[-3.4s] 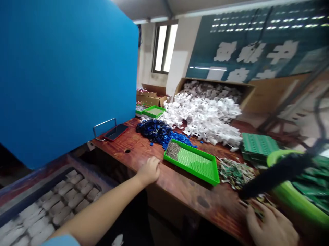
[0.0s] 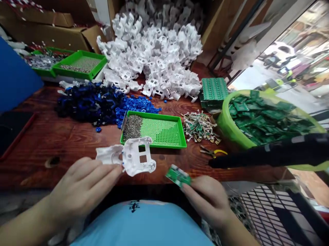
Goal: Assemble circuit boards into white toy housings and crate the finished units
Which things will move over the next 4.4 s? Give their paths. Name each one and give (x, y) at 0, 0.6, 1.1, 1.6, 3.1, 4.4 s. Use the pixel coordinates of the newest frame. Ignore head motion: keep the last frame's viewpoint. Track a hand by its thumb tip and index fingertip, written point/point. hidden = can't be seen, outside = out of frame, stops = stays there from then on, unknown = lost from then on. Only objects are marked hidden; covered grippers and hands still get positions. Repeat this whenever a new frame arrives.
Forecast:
white toy housing: (129, 156) (119, 167) (122, 167) (128, 176) (143, 177) (141, 185)
green rectangular circuit board: (178, 176) (157, 167) (153, 166) (160, 162) (147, 165) (142, 168)
left hand: (107, 177)/(123, 172) (120, 187)/(120, 186) (126, 175)/(119, 155) (132, 180)/(131, 160) (147, 182)/(145, 163) (141, 170)/(144, 164)
right hand: (183, 186)/(180, 176) (163, 163)/(159, 158) (149, 167)/(151, 164) (161, 170)/(161, 167) (149, 175)/(148, 173) (145, 170)/(151, 166)

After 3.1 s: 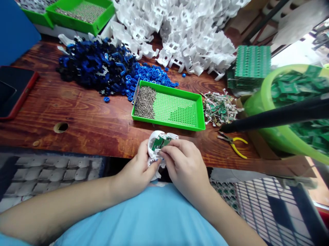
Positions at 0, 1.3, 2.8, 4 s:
white toy housing: (156, 154) (154, 162) (82, 168) (90, 160)
green rectangular circuit board: (161, 143) (156, 145) (86, 147) (89, 143)
small round blue button: (106, 100) (106, 100) hidden (100, 103)
left hand: (161, 159)/(158, 141) (155, 147)/(158, 141) (75, 170)/(87, 147) (86, 172)/(94, 143)
right hand: (164, 153)/(162, 151) (161, 147)/(166, 144) (103, 95)/(103, 98) (100, 100)/(101, 100)

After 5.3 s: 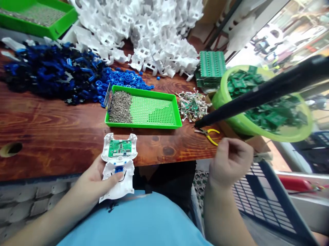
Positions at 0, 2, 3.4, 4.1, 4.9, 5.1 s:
white toy housing: (119, 166) (139, 150) stops
green rectangular circuit board: (120, 148) (139, 139) stops
small round blue button: (119, 169) (139, 156) stops
narrow circuit board with wire connector: hidden hidden (126, 184) (134, 167) (138, 168) (138, 169)
left hand: (128, 170)/(122, 153) (129, 188)/(148, 174) (112, 189)/(117, 189) (129, 171)/(131, 158) (128, 171)/(132, 163) (126, 173)/(133, 167)

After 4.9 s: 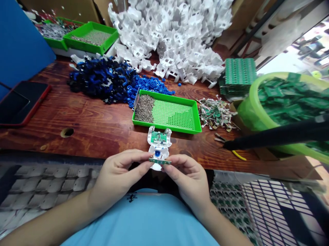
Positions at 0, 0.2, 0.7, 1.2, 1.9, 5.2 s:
narrow circuit board with wire connector: (160, 161) (161, 162) (159, 162) (154, 174) (163, 161) hidden
left hand: (151, 163)/(155, 156) (149, 164)/(157, 159) (150, 163)/(156, 159) (144, 176)/(159, 166) (118, 141)/(125, 133) (94, 130)/(99, 118)
right hand: (164, 168)/(168, 161) (166, 167)/(168, 162) (169, 169)/(166, 162) (166, 177)/(165, 176) (170, 166)/(171, 162) unknown

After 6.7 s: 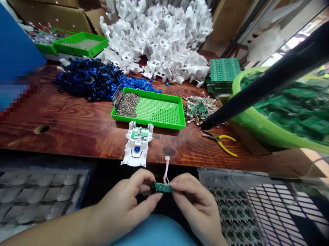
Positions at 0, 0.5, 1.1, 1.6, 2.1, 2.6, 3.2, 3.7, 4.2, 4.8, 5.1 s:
narrow circuit board with wire connector: (163, 188) (160, 190) (156, 187) (149, 182) (149, 183) (149, 183) (148, 178) (148, 180) (148, 180) (145, 191) (147, 191)
dark plastic visor piece: (154, 188) (151, 190) (150, 189) (144, 179) (143, 181) (145, 184) (144, 178) (142, 184) (138, 189) (138, 189) (141, 189)
left hand: (160, 194)/(155, 190) (150, 195)/(161, 183) (148, 194)/(157, 176) (148, 184)/(157, 172) (147, 186)/(154, 170) (147, 187)/(157, 172) (147, 180)/(153, 173) (143, 184)/(147, 178) (143, 194)/(152, 189) (141, 194)/(152, 181) (141, 195)/(152, 179)
right hand: (175, 191)/(171, 187) (170, 191)/(165, 186) (167, 189)/(162, 185) (161, 195)/(152, 184) (162, 193)/(153, 185) (159, 198)/(153, 185) (146, 197)/(152, 178) (147, 199)/(144, 182) (151, 193)/(152, 185) (155, 202)/(147, 195) (156, 202)/(149, 196)

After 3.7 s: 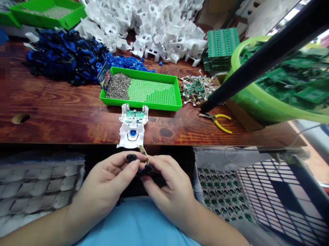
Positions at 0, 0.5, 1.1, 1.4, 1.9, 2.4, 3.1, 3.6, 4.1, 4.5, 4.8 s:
white toy housing: (133, 127) (133, 127) (133, 127) (133, 127) (133, 127) (133, 127) (133, 127) (133, 127) (132, 129) (133, 139) (132, 151)
green rectangular circuit board: (135, 116) (135, 116) (135, 116) (135, 116) (135, 116) (135, 116) (135, 116) (135, 116) (132, 117) (133, 127) (131, 136)
narrow circuit board with wire connector: (146, 159) (146, 159) (144, 169) (146, 169) (144, 166) (146, 162) (143, 162) (141, 136) (134, 129) (129, 141) (129, 152)
dark plastic visor piece: (140, 163) (137, 168) (137, 169) (140, 168) (139, 166) (141, 162) (140, 167) (140, 142) (133, 134) (129, 146) (130, 158)
left hand: (141, 162)/(145, 157) (142, 173)/(150, 167) (140, 173)/(150, 160) (141, 174)/(151, 159) (142, 171)/(150, 154) (145, 165)/(151, 154) (142, 165)/(147, 156) (116, 154)/(120, 141) (124, 149)/(125, 131) (127, 149)/(130, 140) (133, 155)/(137, 147)
right hand: (147, 177)/(142, 161) (150, 170)/(150, 163) (154, 178)/(146, 171) (156, 178)/(148, 173) (155, 176)/(147, 171) (153, 174)/(152, 160) (143, 177)/(149, 160) (145, 148)/(142, 132) (138, 141)/(135, 127) (137, 152)/(130, 139) (135, 164)/(127, 148)

